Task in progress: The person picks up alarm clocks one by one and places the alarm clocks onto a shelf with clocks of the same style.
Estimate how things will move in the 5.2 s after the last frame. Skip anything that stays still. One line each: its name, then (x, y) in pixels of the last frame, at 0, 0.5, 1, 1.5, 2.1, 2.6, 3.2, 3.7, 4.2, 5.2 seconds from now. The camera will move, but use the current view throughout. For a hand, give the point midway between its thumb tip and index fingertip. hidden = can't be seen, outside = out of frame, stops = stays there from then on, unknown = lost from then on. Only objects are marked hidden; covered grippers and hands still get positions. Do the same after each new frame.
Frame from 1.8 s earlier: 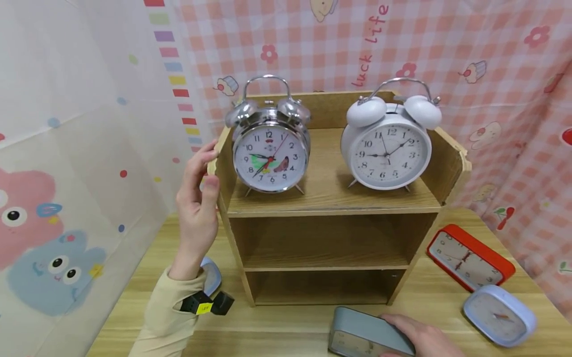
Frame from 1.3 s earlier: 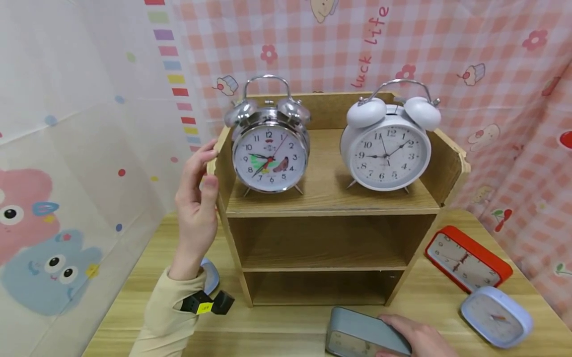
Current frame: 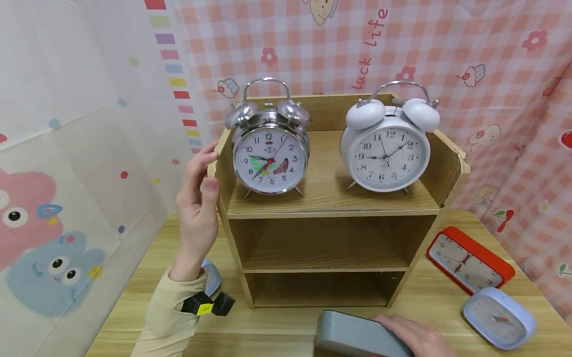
gray-blue rectangular alarm clock: (362, 337) (357, 330) (344, 307) (327, 275) (306, 255) (288, 244) (281, 245) (279, 244) (277, 243) (279, 239)
right hand: (366, 333) (359, 325) (349, 303) (333, 273) (309, 254) (296, 244) (288, 243) (283, 242) (282, 239) (289, 225)

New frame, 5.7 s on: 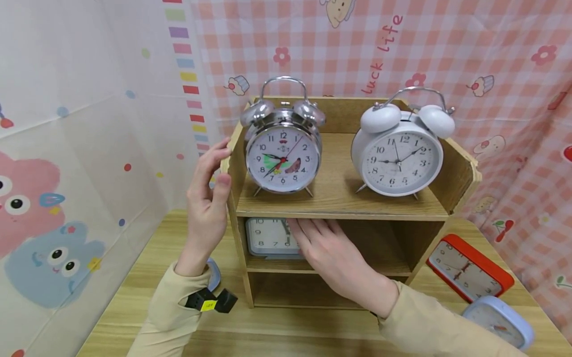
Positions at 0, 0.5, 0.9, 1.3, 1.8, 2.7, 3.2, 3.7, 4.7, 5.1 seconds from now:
right hand: (294, 224) (293, 225) (292, 228) (286, 251) (300, 277) (373, 291) (421, 282) (462, 257) (463, 250) (463, 250)

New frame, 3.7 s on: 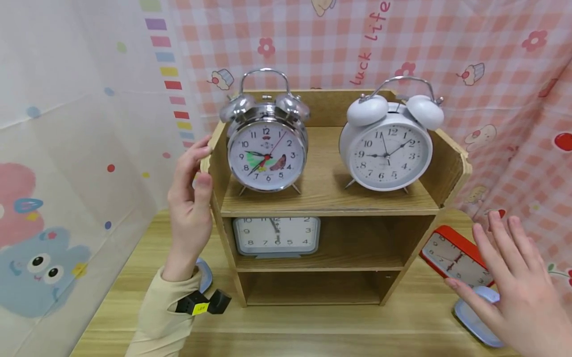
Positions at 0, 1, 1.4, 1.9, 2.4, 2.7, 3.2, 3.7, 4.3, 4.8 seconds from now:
red rectangular alarm clock: (462, 259) (462, 259) (462, 259) (462, 259) (460, 260) (459, 259) (458, 258) (468, 241) (479, 244) (482, 270)
right hand: (453, 252) (456, 242) (455, 242) (453, 243) (455, 244) (454, 246) (453, 246) (463, 235) (479, 238) (482, 265)

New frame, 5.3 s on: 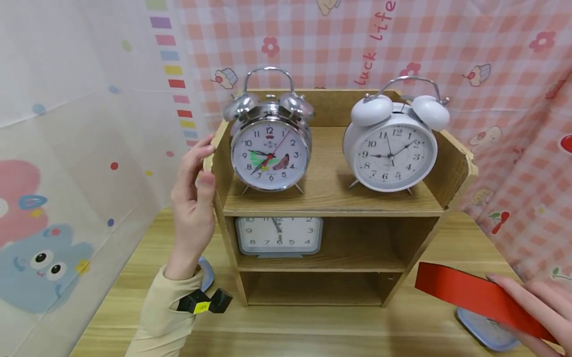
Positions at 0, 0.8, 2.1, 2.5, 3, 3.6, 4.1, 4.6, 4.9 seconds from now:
red rectangular alarm clock: (472, 287) (441, 311) (382, 274) (377, 266) (373, 258) (370, 252) (369, 245) (369, 240) (368, 240)

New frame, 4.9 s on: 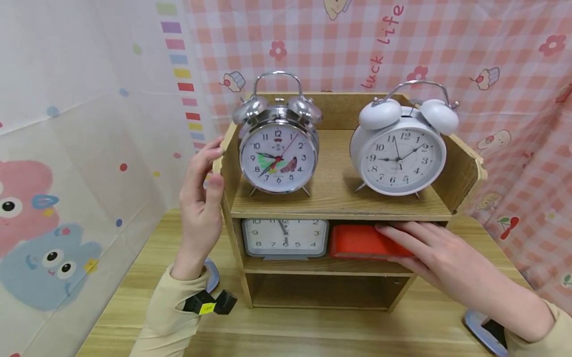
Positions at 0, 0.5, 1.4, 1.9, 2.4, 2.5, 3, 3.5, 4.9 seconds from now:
right hand: (381, 241) (382, 240) (374, 233) (371, 230) (373, 229) (372, 229) (373, 230) (378, 268) (480, 283)

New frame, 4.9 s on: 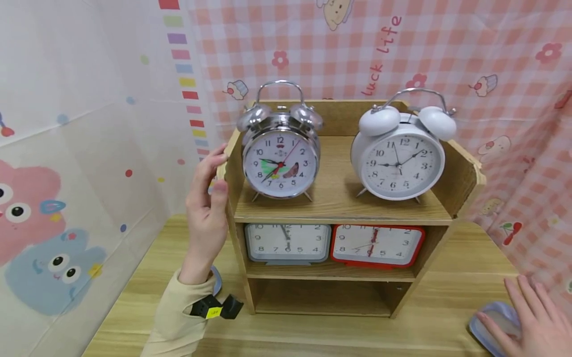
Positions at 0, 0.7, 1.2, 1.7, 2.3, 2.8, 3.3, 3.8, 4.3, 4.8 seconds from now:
small light blue square alarm clock: (501, 330) (501, 330) (508, 333) (500, 335) (472, 335) (441, 344) (400, 340) (365, 337) (325, 326) (299, 308)
right hand: (483, 288) (487, 298) (489, 308) (486, 310) (454, 312) (417, 322) (380, 325) (352, 326) (316, 320) (292, 302)

